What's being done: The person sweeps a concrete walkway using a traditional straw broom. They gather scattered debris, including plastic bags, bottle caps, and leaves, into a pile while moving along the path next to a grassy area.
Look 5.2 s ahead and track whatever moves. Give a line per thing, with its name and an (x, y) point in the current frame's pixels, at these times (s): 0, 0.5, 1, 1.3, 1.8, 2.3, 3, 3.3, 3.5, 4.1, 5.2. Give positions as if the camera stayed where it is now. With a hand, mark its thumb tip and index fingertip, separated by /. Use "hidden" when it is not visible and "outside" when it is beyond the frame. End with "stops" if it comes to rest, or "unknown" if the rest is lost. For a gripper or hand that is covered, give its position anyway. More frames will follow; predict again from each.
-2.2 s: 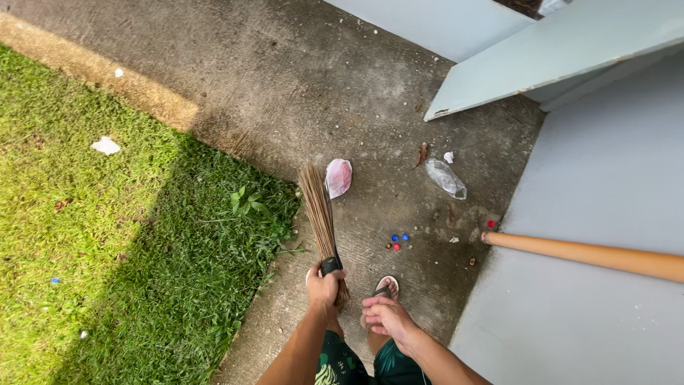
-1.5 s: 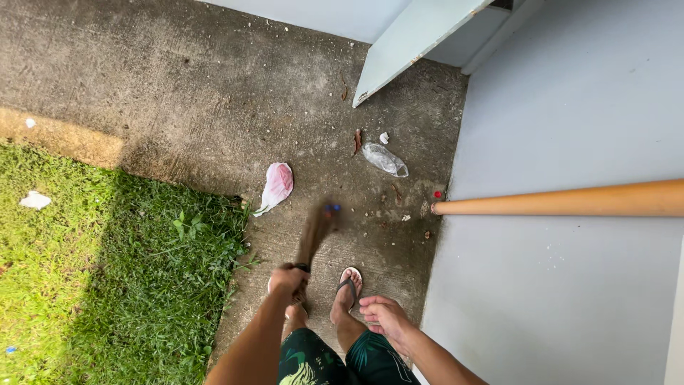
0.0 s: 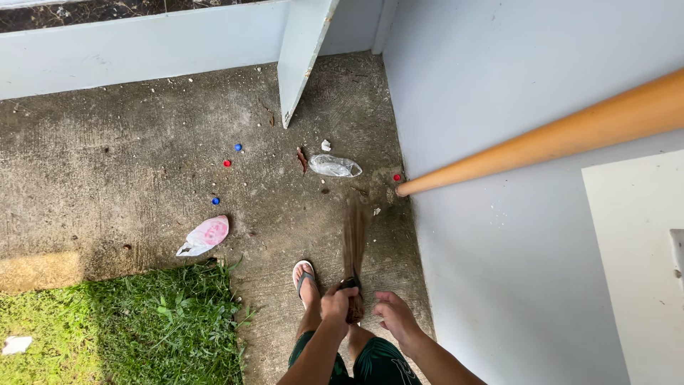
straw broom: (353, 257) (296, 291) (342, 264) (375, 263) (349, 280) (317, 288) (370, 232) (295, 230) (286, 234) (312, 246) (309, 250)
clear plastic bag: (335, 166) (335, 166) (335, 166) (335, 166) (306, 245) (314, 245) (292, 214) (292, 214) (292, 214) (282, 197) (408, 212)
crumpled white paper ball: (326, 145) (326, 145) (326, 145) (326, 145) (326, 145) (326, 145) (326, 145) (273, 181) (233, 192) (381, 200) (381, 200)
left hand: (353, 292)/(343, 283) (303, 319)/(299, 317) (357, 304)/(341, 293) (382, 290)/(370, 282) (373, 306)/(361, 304) (325, 310)/(323, 314) (370, 257)/(360, 249) (302, 246)/(301, 249) (317, 250)/(303, 251) (318, 267)/(317, 276) (336, 278)/(321, 273)
right hand: (376, 310)/(375, 296) (381, 319)/(378, 306) (378, 319)/(375, 309) (390, 320)/(386, 303) (396, 338)/(396, 321) (404, 346)/(404, 328) (397, 299)/(394, 283) (405, 279)/(403, 266) (405, 268)/(401, 258) (409, 260)/(405, 250) (429, 334)/(423, 315)

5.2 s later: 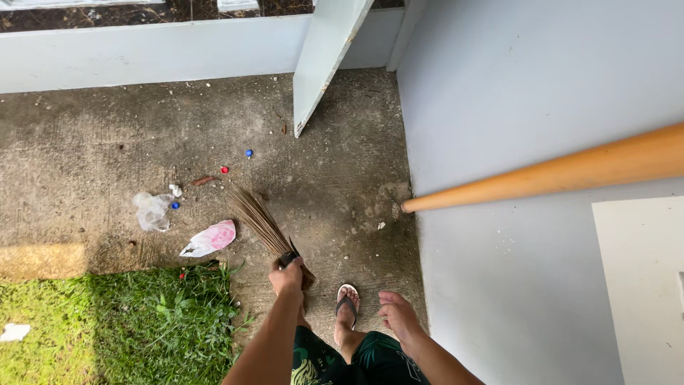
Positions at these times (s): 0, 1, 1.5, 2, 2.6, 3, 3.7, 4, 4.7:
straw broom: (271, 235) (319, 240) (332, 268) (400, 257) (414, 239) (326, 262) (376, 210) (334, 246) (343, 255)
pink and white plastic bag: (211, 238) (211, 238) (339, 219) (250, 189) stops
blue bottle cap: (175, 204) (175, 204) (175, 204) (175, 204) (175, 204) (175, 204) (175, 204) (175, 204) (325, 237)
blue bottle cap: (249, 153) (249, 153) (249, 153) (249, 153) (249, 153) (249, 153) (249, 153) (332, 213) (296, 242)
crumpled white paper ball: (175, 190) (175, 190) (175, 190) (175, 190) (175, 190) (175, 190) (175, 190) (175, 190) (307, 241)
left hand: (298, 261)/(285, 257) (357, 281)/(331, 269) (350, 285)/(338, 284) (408, 282)/(393, 279) (428, 268)/(416, 262) (353, 277)/(340, 280) (389, 230)/(381, 227) (352, 260)/(349, 260) (353, 273)/(351, 275)
right hand: (382, 311)/(380, 294) (430, 302)/(425, 291) (455, 285)/(446, 277) (445, 280)/(435, 273) (448, 275)/(440, 270) (447, 266)/(438, 260) (435, 275)/(425, 268) (444, 267)/(437, 263) (449, 238)/(440, 238)

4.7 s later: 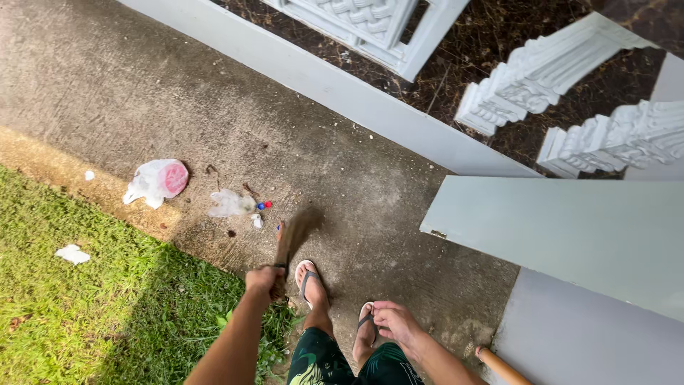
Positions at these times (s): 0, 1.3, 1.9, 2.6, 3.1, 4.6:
straw broom: (289, 248) (323, 181) (362, 150) (353, 89) (377, 0) (322, 104)
blue bottle cap: (279, 227) outside stops
crumpled white paper ball: (256, 220) outside stops
left hand: (282, 270)/(280, 269) (351, 206)/(333, 210) (372, 143)/(380, 142) (372, 85)/(371, 96) (391, 23)/(387, 31) (354, 119)/(333, 128)
right hand: (378, 314)/(372, 307) (403, 194)/(396, 194) (437, 101)/(428, 107) (432, 78)/(425, 84) (439, 64)/(431, 72) (358, 112)/(350, 117)

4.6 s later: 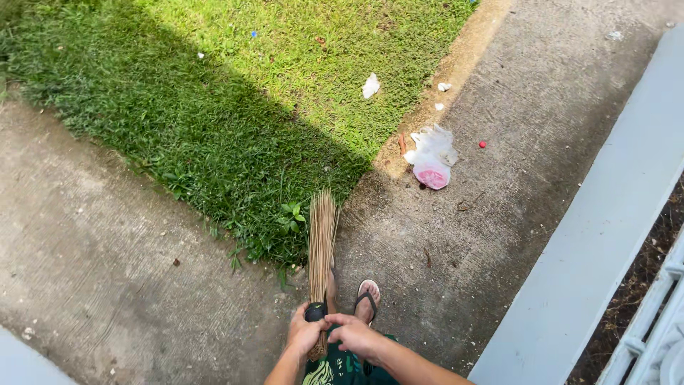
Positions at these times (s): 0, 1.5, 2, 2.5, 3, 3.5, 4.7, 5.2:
straw broom: (320, 267) (334, 248) (291, 260) (292, 261) (328, 282) (312, 275) (379, 221) (409, 188)
left hand: (327, 322)/(305, 300) (283, 287)/(298, 260) (277, 304)/(273, 286) (262, 305)/(268, 286) (309, 324)/(313, 312) (331, 269)/(338, 274) (364, 237)/(362, 231) (390, 219)/(383, 201)
right hand: (331, 339)/(324, 320) (320, 317)/(320, 307) (319, 320)/(317, 310) (326, 333)/(325, 324) (332, 327)/(331, 316) (341, 322)/(340, 303) (411, 285)/(410, 276) (655, 86)/(648, 78)

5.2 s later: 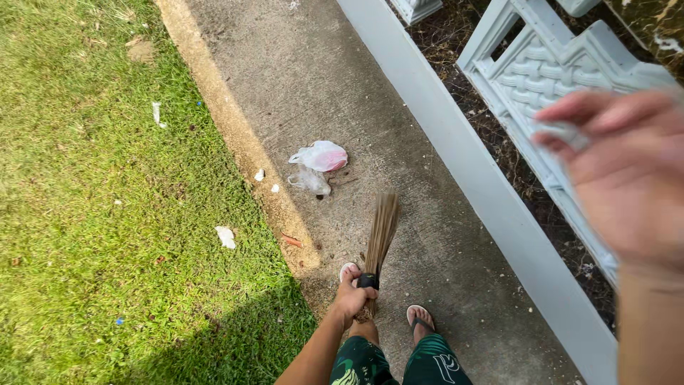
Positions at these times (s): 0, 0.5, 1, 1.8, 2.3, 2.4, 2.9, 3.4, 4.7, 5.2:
straw broom: (377, 251) (369, 252) (379, 272) (357, 225) (351, 267) (343, 249) (348, 305) outside (394, 323) (322, 349)
pink and white plastic bag: (322, 156) (322, 156) (322, 156) (322, 156) (322, 156) (351, 187) (394, 255) stops
clear plastic bag: (310, 181) (310, 181) (310, 181) (310, 181) (310, 181) (311, 226) (360, 239) stops
left hand: (374, 293)/(361, 273) (371, 295)/(355, 277) (378, 311)/(366, 291) (362, 278)/(349, 258) (354, 293)/(344, 284) (355, 294)/(337, 275) (370, 353)/(363, 342) outside outside/(380, 374) outside
right hand: (519, 155)/(510, 149) (465, 202)/(463, 201) (498, 157)/(500, 159) (385, 291)/(380, 290) (363, 316)/(358, 315) (371, 312)/(364, 308) (381, 357)/(377, 350) outside outside outside

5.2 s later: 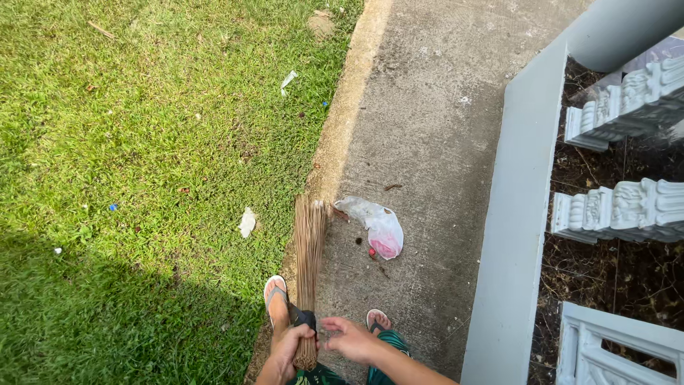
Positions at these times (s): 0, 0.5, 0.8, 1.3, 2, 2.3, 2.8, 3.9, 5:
straw broom: (308, 276) (207, 284) (294, 256) (258, 247) (388, 265) (355, 217) (386, 175) (322, 111) (296, 123)
pink and white plastic bag: (384, 233) (384, 233) (384, 233) (384, 233) (384, 233) (384, 233) outside outside outside
clear plastic bag: (355, 209) (355, 209) (355, 209) (355, 209) (355, 209) (355, 209) (324, 46) outside outside
red bottle cap: (372, 252) (372, 252) (372, 252) (372, 252) (371, 134) (370, 69) outside hidden hidden
flat white tissue: (247, 222) (247, 222) (306, 199) (375, 161) stops
left hand: (312, 333)/(315, 329) (226, 317)/(208, 318) (246, 329)/(253, 296) (271, 299)/(264, 289) (360, 310)/(354, 288) (347, 238)/(341, 234) (367, 218)/(359, 196) (304, 114)/(302, 117) (299, 166)/(292, 164)
right hand: (327, 347)/(323, 323) (238, 359)/(239, 335) (264, 336)/(281, 308) (280, 325)/(297, 301) (362, 307)/(365, 293) (369, 268)/(370, 255) (367, 229)/(359, 227) (331, 138)/(329, 156) (309, 142)/(313, 149)

